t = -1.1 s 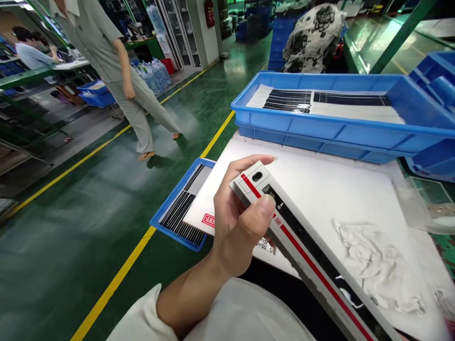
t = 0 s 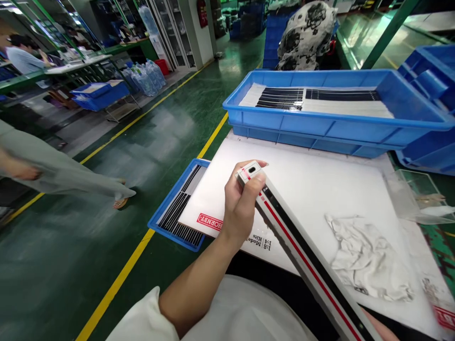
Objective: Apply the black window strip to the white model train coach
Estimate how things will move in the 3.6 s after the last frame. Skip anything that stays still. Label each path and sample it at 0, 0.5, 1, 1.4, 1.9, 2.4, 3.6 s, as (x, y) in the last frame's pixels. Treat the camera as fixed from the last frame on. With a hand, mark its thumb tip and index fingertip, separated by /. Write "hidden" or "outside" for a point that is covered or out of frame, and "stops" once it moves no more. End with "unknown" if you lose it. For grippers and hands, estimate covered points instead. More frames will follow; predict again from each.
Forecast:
white model train coach with red stripe: (306, 260) (286, 242) (262, 192) (262, 180) (299, 192) (311, 194) (287, 191)
small blue-handled tool: hidden hidden hidden (318, 197) (336, 186) (339, 176) (312, 180)
left hand: (262, 170)/(266, 167) (257, 187)/(266, 183) (259, 175)/(257, 171) (275, 191)/(265, 169) (314, 205)/(300, 184) (319, 190)/(309, 189) (301, 185)/(299, 180)

